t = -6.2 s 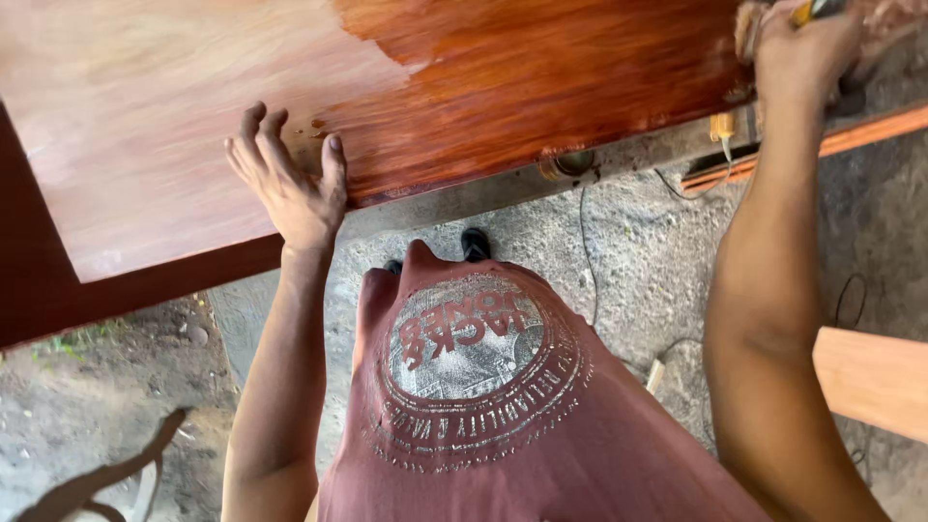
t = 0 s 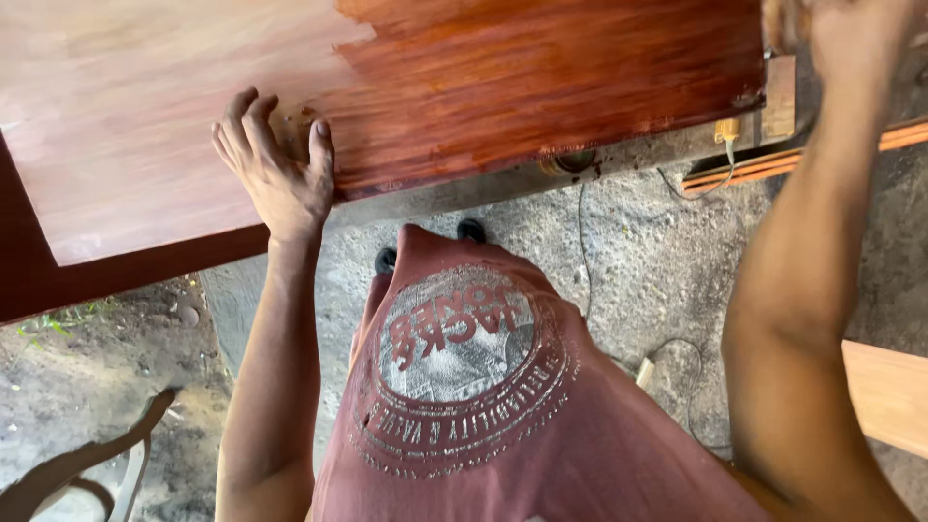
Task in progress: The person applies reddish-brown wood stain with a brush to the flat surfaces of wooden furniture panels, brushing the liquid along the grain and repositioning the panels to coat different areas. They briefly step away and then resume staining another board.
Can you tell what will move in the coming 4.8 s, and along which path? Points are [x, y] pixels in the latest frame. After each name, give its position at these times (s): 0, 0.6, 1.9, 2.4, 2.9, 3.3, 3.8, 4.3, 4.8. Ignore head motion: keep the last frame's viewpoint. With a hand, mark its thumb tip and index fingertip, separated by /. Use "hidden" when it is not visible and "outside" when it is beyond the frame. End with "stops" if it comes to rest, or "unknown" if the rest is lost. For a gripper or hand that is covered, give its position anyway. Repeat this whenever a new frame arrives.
yellow-handled paintbrush: [786, 20] [588, 136] outside [562, 93] [675, 167] [750, 215] [699, 205] [654, 195] [615, 187]
left hand: [321, 120]/[272, 99] [316, 119]/[271, 98] [333, 126]/[279, 97] [340, 128]/[280, 99] [316, 121]/[268, 102] [294, 126]/[251, 106] [288, 134]/[236, 111] [284, 127]/[228, 102] [276, 124]/[229, 102]
right hand: [822, 12]/outside [577, 133]/[581, 148] outside unknown

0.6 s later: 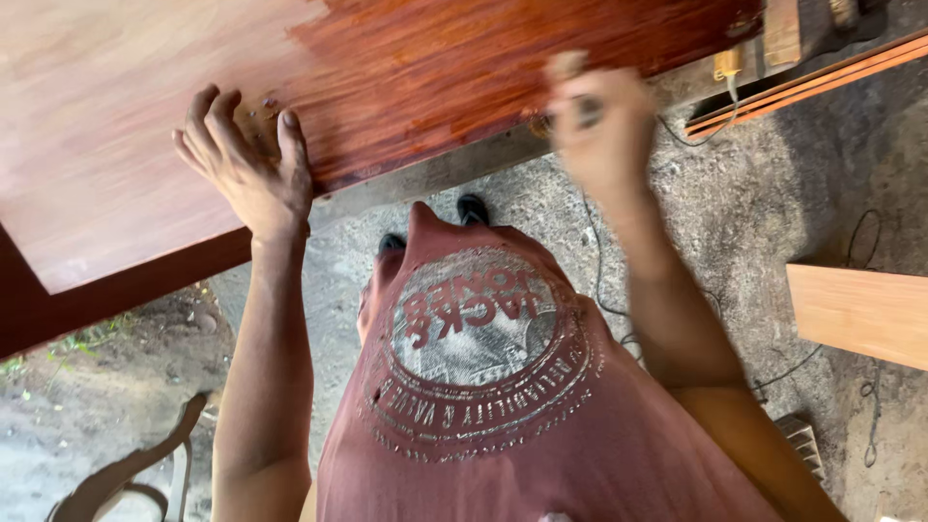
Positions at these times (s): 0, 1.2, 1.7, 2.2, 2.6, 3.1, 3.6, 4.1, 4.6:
yellow-handled paintbrush: [574, 87] outside [543, 44] [674, 109] [759, 152] [703, 147] [655, 144] [613, 140] [719, 146]
left hand: [285, 108]/[235, 92] [304, 113]/[242, 89] [310, 113]/[243, 91] [284, 109]/[232, 96] [262, 118]/[215, 103] [255, 127]/[199, 110] [249, 120]/[189, 102] [240, 117]/[190, 101] [273, 119]/[221, 100]
right hand: [563, 86]/[568, 101] outside unknown

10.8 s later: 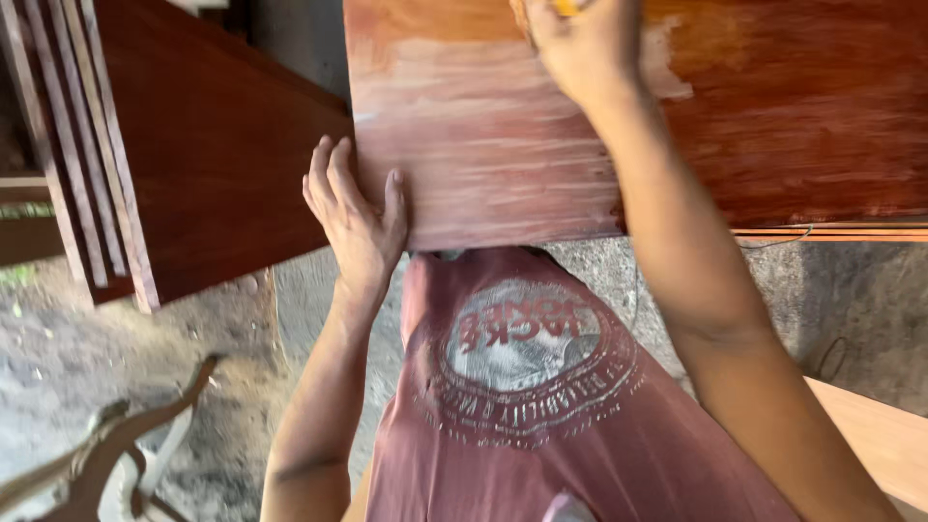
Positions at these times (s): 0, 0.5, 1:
yellow-handled paintbrush: [552, 9] [449, 41] [432, 64]
right hand: [564, 11]/[577, 1] [449, 39]/[460, 35] [412, 85]/[410, 79]

